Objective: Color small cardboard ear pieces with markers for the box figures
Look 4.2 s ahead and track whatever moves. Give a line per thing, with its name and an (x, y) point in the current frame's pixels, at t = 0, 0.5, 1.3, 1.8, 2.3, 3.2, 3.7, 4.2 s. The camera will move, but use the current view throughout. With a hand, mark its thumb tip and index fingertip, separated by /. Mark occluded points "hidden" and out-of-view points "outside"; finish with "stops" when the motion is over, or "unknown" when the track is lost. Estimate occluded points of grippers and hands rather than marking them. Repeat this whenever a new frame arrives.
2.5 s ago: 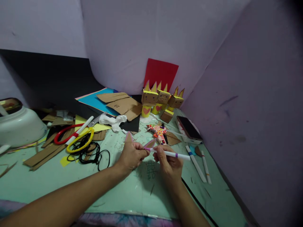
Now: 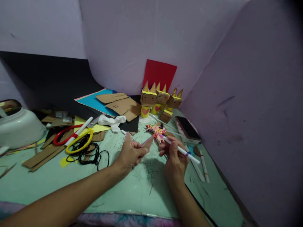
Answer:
white marker with purple tip: (182, 150) (172, 147) (178, 150) (174, 151) (172, 153) (154, 143) (140, 139) (140, 139)
small cardboard ear with purple edges: hidden (152, 149) (147, 154) (147, 155) (146, 154) (145, 152) (153, 153) (152, 150)
white marker with red band: (79, 132) (79, 132) (79, 132) (79, 132) (79, 132) (79, 132) (79, 132) (85, 124)
right hand: (170, 141)/(165, 139) (157, 147)/(164, 142) (172, 144)/(163, 147) (167, 145)/(159, 150) (166, 146)/(158, 154) (154, 145)/(155, 156) (151, 156)/(151, 156) (154, 151)/(155, 148)

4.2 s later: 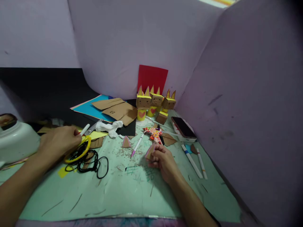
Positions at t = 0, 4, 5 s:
small cardboard ear with purple edges: (150, 153) (157, 129) (155, 131)
scissors with red and yellow handles: (81, 142) (133, 145) (136, 150)
white marker with red band: (83, 132) (74, 149) (74, 149)
left hand: (82, 135)/(78, 139) (134, 149)/(136, 136) (132, 159)/(138, 141)
right hand: (152, 153)/(152, 150) (157, 130)/(155, 129) (153, 133)/(153, 129)

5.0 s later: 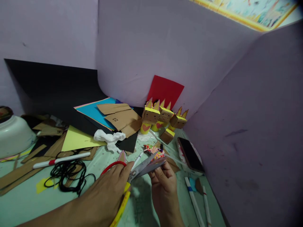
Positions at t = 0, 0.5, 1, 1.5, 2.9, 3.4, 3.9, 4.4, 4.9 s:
small cardboard ear with purple edges: (159, 161) (158, 162) (158, 162) (158, 162) (152, 168) (151, 170) (150, 171) (144, 169) (136, 175)
scissors with red and yellow handles: (131, 177) (131, 177) (131, 176) (130, 177) (130, 177) (129, 177) (130, 177) (114, 147) (118, 151)
left hand: (124, 189)/(135, 163) (123, 190)/(134, 166) (121, 189)/(133, 165) (116, 190)/(131, 167) (114, 186)/(130, 168) (117, 185)/(131, 173) (115, 187)/(131, 173) (124, 156)/(122, 149) (130, 166)/(127, 154)
right hand: (156, 164)/(156, 156) (156, 165)/(157, 157) (155, 166)/(155, 158) (155, 166)/(155, 163) (147, 171)/(145, 167) (148, 170)/(146, 168) (146, 172)/(144, 169) (144, 171)/(142, 169) (136, 181)/(134, 179)

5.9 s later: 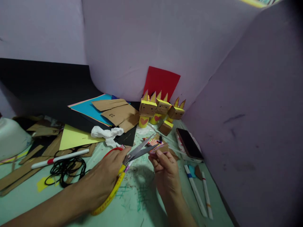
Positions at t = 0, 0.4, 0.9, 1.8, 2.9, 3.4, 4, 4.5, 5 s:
small cardboard ear with purple edges: (160, 148) (158, 152) (158, 154) (156, 154) (156, 155) (156, 155) (155, 157) (154, 157) (149, 162)
scissors with red and yellow handles: (126, 158) (130, 166) (130, 166) (130, 167) (129, 167) stops
right hand: (158, 151)/(158, 150) (154, 155)/(154, 150) (155, 157)/(155, 152) (153, 159)/(154, 152) (153, 158)/(153, 153) (154, 157)/(152, 152) (151, 159)/(150, 155) (151, 159)/(149, 158) (145, 162)/(143, 163)

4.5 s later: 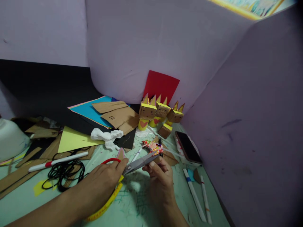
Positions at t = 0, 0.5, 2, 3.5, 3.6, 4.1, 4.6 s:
small cardboard ear with purple edges: (154, 160) (149, 166) (151, 159) (146, 152) (148, 154) (140, 159) hidden
scissors with red and yellow handles: (127, 170) (127, 170) (117, 158) (81, 127) (80, 129) (82, 126) (107, 137)
left hand: (111, 176)/(128, 163) (114, 176)/(129, 161) (119, 162)/(120, 160) (83, 131)/(75, 129) (82, 134)/(74, 129) (88, 129)/(76, 121) (113, 147)/(110, 134)
right hand: (151, 162)/(149, 161) (145, 166)/(143, 167) (149, 159)/(149, 162) (150, 156)/(151, 156) (150, 157)/(152, 156) (142, 162)/(144, 160) (126, 160)/(128, 157)

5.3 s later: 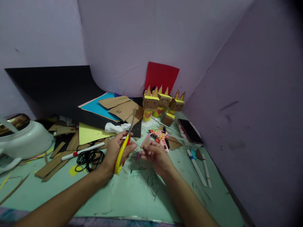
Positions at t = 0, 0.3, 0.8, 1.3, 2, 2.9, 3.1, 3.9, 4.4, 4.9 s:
small cardboard ear with purple edges: (146, 142) (148, 146) (159, 139) (161, 135) (160, 136) (161, 136) (161, 136) (161, 137) stops
scissors with red and yellow handles: (128, 139) (133, 141) (133, 146) (139, 153) stops
left hand: (139, 144)/(132, 136) (144, 149)/(137, 140) (136, 150)/(141, 144) (133, 163)/(143, 145) (131, 163)/(141, 145) (130, 160)/(141, 146) (130, 161)/(141, 147) (129, 157)/(140, 147) (127, 157)/(139, 148) (126, 159)/(139, 151)
right hand: (143, 146)/(144, 146) (142, 151)/(143, 150) (154, 143)/(153, 142) (156, 142)/(156, 139) (156, 142)/(155, 139) (157, 143)/(157, 141) (156, 143)/(156, 141) stops

